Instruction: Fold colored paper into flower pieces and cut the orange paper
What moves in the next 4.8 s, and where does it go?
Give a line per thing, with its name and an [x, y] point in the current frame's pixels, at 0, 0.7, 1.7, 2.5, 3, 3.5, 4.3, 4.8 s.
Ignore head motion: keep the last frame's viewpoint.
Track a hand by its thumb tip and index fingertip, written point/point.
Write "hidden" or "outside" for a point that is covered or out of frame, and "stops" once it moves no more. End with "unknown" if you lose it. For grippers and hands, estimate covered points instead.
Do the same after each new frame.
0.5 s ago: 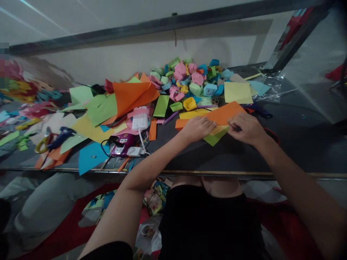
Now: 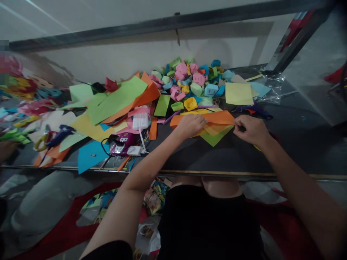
orange paper sheet: [213, 119] [214, 117] [205, 115] [220, 109] [211, 139] [206, 147] [207, 130] [206, 125]
left hand: [204, 122]/[204, 122] [208, 124]/[209, 123] [196, 117]/[196, 118] [207, 135]/[210, 126] [197, 120]/[194, 117] [211, 112]/[209, 111] [210, 92]/[210, 95] [214, 88]/[211, 92]

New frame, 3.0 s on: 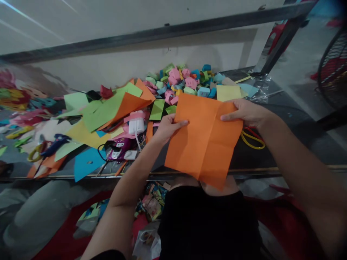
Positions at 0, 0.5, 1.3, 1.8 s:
orange paper sheet: [204, 139] [200, 147] [201, 131] [199, 126]
left hand: [190, 122]/[187, 119] [203, 114]/[201, 112] [202, 95]/[202, 97] [204, 91]/[202, 94]
right hand: [219, 120]/[216, 112] [208, 125]/[209, 119] [203, 94]/[205, 97] [201, 92]/[203, 96]

